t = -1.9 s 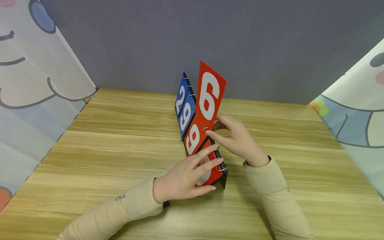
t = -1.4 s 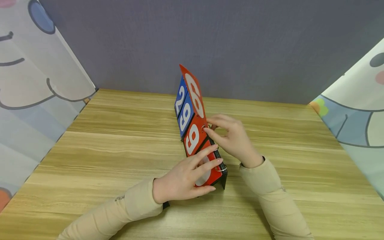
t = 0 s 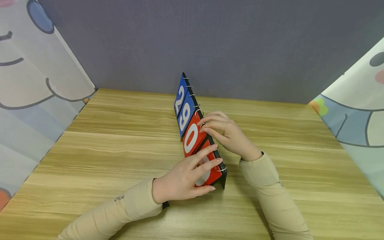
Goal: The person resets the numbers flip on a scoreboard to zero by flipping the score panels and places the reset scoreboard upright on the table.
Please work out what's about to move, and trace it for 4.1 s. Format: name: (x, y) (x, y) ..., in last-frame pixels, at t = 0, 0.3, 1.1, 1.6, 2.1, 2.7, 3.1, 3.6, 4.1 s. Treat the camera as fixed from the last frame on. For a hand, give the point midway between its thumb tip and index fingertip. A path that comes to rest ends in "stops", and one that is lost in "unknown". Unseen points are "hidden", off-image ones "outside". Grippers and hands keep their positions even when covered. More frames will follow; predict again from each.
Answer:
blue score card 9/0: hidden hidden hidden hidden (201, 106) (209, 106) (213, 104) (214, 104) (216, 102)
right hand: (201, 133) (202, 127) (210, 111) (204, 114) (207, 114) (225, 109) (232, 106) (231, 105) (238, 101)

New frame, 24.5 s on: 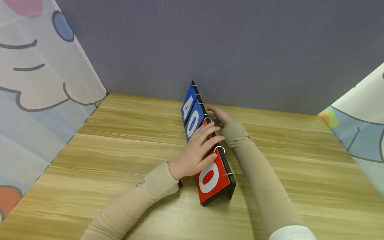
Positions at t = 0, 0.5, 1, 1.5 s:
right hand: (204, 108) (205, 106) (205, 108) (214, 105)

